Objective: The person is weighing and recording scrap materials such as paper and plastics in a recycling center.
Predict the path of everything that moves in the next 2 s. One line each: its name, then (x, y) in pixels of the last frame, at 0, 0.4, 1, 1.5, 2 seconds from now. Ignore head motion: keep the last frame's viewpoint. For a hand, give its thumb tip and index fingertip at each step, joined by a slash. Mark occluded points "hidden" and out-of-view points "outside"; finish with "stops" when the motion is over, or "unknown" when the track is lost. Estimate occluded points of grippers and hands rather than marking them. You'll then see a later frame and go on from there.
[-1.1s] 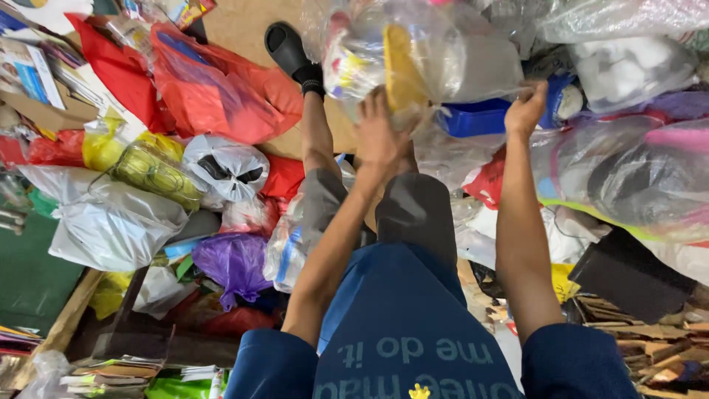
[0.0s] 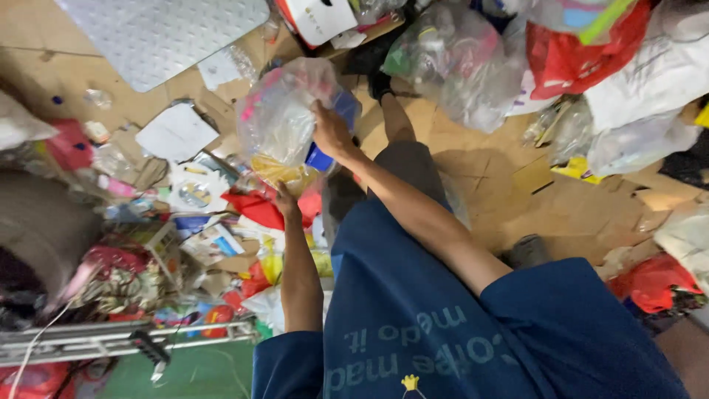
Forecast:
clear plastic bag of mixed plastic scrap: (296, 124) (271, 149) (468, 71) (569, 5) outside
left hand: (277, 182)/(287, 179) (250, 220)/(257, 208) (363, 114)/(363, 117) (508, 38)/(507, 9) (492, 42)/(511, 4)
right hand: (319, 121)/(314, 105) (266, 177)/(251, 165) (563, 42)/(565, 45) (527, 135)/(536, 128) (518, 81)/(532, 70)

